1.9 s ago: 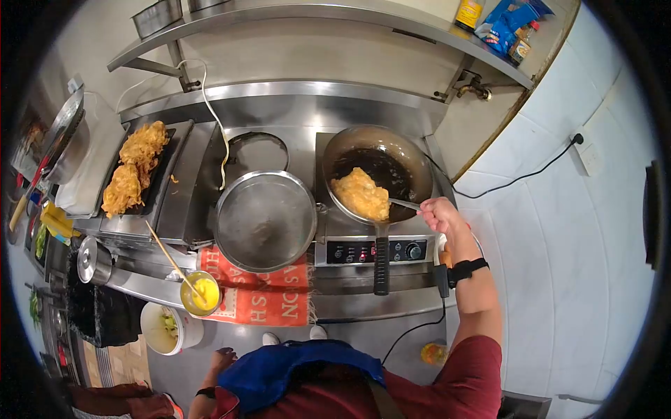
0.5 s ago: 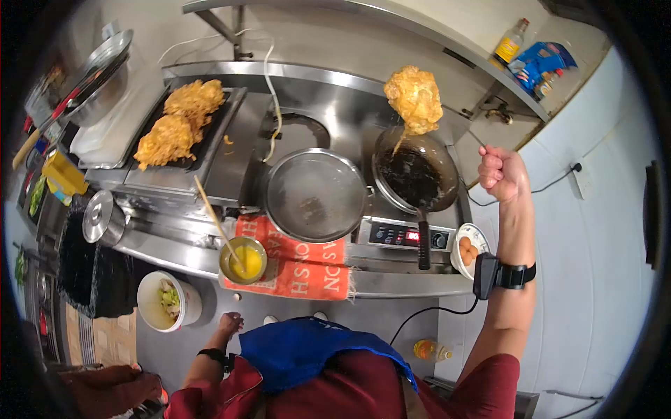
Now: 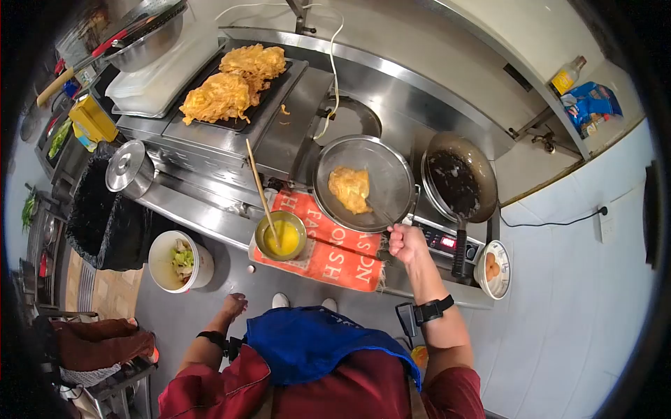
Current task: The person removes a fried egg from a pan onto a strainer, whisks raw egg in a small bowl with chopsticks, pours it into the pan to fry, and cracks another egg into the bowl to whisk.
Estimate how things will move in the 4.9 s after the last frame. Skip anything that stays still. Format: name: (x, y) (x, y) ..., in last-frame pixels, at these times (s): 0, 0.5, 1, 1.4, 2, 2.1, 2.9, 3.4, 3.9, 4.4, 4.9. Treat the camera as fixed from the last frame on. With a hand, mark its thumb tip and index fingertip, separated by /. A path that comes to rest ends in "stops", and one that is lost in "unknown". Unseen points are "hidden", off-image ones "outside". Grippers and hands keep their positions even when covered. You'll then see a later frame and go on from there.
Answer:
small metal bowl: (281, 236) (281, 236) (281, 236) (280, 238) (294, 231) (298, 233) (310, 234) (326, 227) (380, 232) (376, 227) (363, 233)
wooden chopsticks: (261, 192) (261, 192) (261, 192) (262, 192) (339, 227) (353, 238) (359, 254) (376, 250) (449, 242) (454, 235) (428, 253)
left hand: (246, 303)/(246, 299) (242, 299)/(241, 293) (228, 260)/(230, 255) (260, 236)/(257, 230) (271, 235)/(270, 231) (276, 233)/(275, 230) (288, 230)/(290, 221) (303, 227)/(306, 219) (358, 237)/(357, 229) (357, 229)/(355, 219) (346, 229)/(347, 221)
right hand: (396, 224)/(392, 226) (399, 228)/(396, 233) (360, 204)/(362, 199) (259, 205)/(268, 198) (315, 218)/(316, 228) (327, 226)/(331, 238) (332, 241)/(337, 250) (350, 236)/(354, 244) (427, 240)/(425, 244) (430, 234)/(426, 239) (404, 245)/(404, 248)

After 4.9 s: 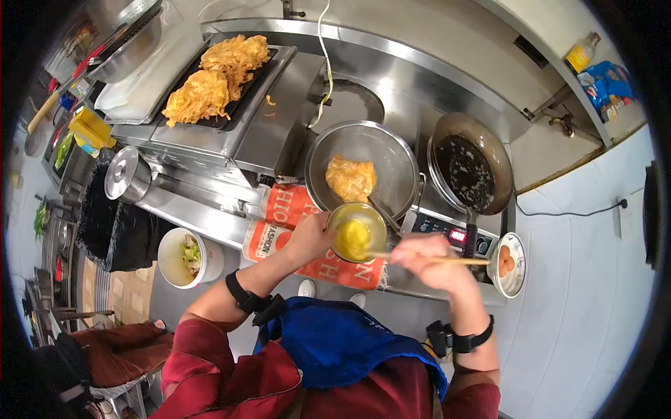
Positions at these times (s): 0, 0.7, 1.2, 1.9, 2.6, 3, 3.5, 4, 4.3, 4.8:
small metal bowl: (355, 233) (367, 223) (373, 224) (379, 218) (400, 203) (448, 188) (460, 143) (475, 141) (496, 136) (509, 135)
wooden chopsticks: (425, 259) (442, 244) (454, 248) (456, 224) (453, 279) (488, 259) (549, 281) (541, 297) (540, 296) (539, 302)
left hand: (334, 229)/(338, 219) (343, 225)/(345, 214) (353, 221)/(352, 212) (358, 217)/(357, 209) (385, 196)/(385, 189) (443, 182)/(440, 189) (462, 134)/(452, 127) (483, 133)/(482, 119) (501, 134)/(510, 119) (509, 134)/(526, 121)
right hand: (396, 249)/(397, 252) (412, 237)/(411, 241) (429, 238)/(425, 244) (436, 220)/(432, 226) (456, 274)/(458, 269) (509, 268)/(509, 264) (565, 281)/(559, 276) (557, 297)/(551, 292) (556, 298)/(549, 293) (555, 303)/(549, 298)

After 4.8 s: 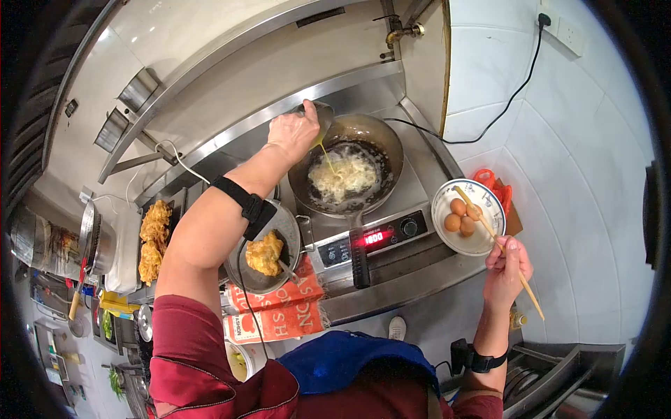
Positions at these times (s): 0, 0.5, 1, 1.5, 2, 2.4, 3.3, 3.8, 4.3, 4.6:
small metal bowl: (318, 123) (322, 119) (329, 123) (336, 123) (333, 117) (335, 119) (202, 274) (231, 324) stops
wooden chopsticks: (500, 248) (510, 255) (524, 251) (492, 228) (482, 231) (504, 218) (352, 278) (215, 311) (195, 286) (191, 285)
brown egg: (474, 212) (474, 212) (474, 212) (474, 212) (472, 213) (477, 211) (365, 237) (224, 285) (207, 274) (204, 274)
left hand: (299, 131)/(304, 101) (302, 130)/(310, 101) (309, 130)/(315, 101) (314, 128)/(322, 100) (316, 127)/(322, 102) (319, 130)/(325, 105) (193, 288)/(198, 282) (222, 334)/(220, 325) (218, 345)/(220, 339) (213, 346)/(214, 339)
right hand: (514, 240)/(500, 240) (520, 248)/(510, 244) (522, 235)/(526, 231) (476, 226)/(478, 221) (465, 225)/(470, 215) (487, 215)/(495, 202) (330, 250)/(331, 228) (196, 296)/(206, 290) (193, 292)/(189, 275) (190, 288)/(183, 272)

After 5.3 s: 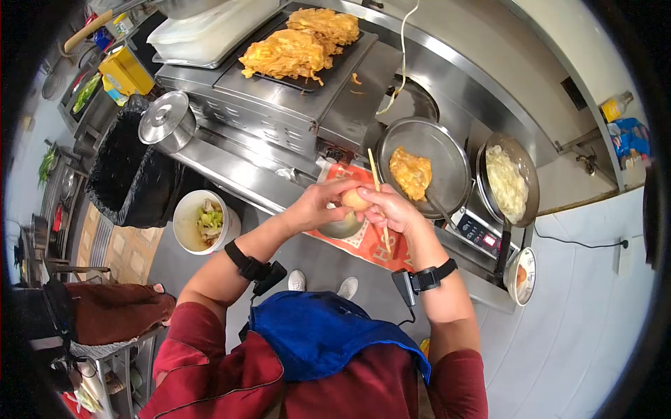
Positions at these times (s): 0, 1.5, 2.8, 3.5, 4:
wooden chopsticks: (380, 203) (359, 208) (398, 209) (384, 233) (390, 229)
left hand: (347, 213)/(360, 184) (334, 212)/(349, 191) (231, 211)/(228, 201) (317, 224)/(310, 210) (316, 223)/(311, 215)
right hand: (361, 191)/(353, 197) (360, 215)/(359, 188) (405, 197)/(402, 203) (373, 218)/(375, 226) (387, 218)/(383, 226)

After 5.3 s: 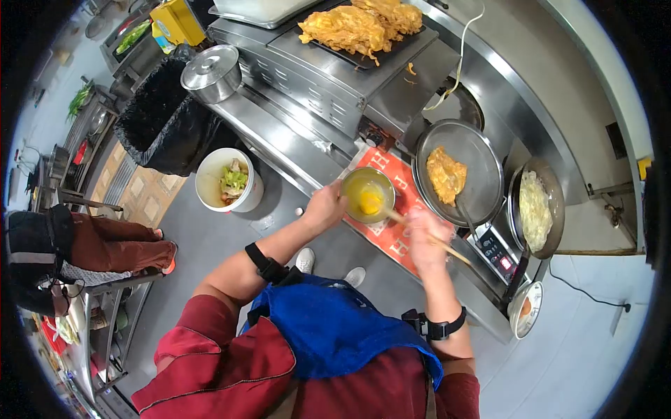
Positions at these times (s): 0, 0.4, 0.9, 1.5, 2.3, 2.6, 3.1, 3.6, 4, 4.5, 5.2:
wooden chopsticks: (421, 233) (426, 220) (424, 219) (426, 212) (426, 207) (430, 212) (414, 194) (429, 205) (409, 223) (414, 222) (430, 224)
right hand: (416, 213)/(411, 219) (419, 202)/(411, 212) (417, 199)/(411, 211) (417, 197)/(411, 208) (414, 195)/(411, 207) (415, 197)/(413, 206) (417, 195)/(414, 198) (415, 199)/(408, 206) (402, 211)/(399, 215) (407, 207)/(405, 214) (416, 209)/(411, 217)

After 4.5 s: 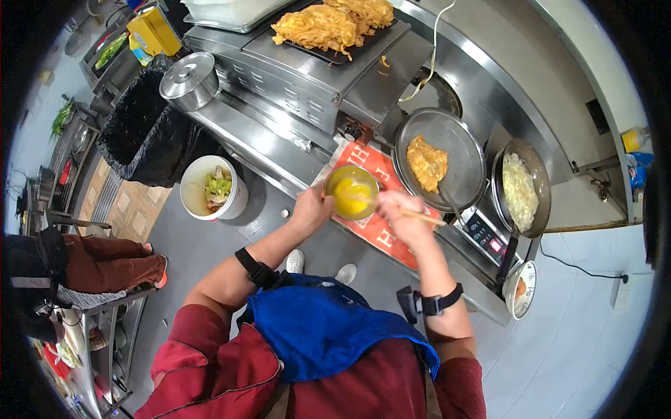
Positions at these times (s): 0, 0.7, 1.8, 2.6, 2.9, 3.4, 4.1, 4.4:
wooden chopsticks: (397, 209) (414, 211) (399, 216) (405, 214) (405, 211) (417, 202) (408, 212) (406, 200)

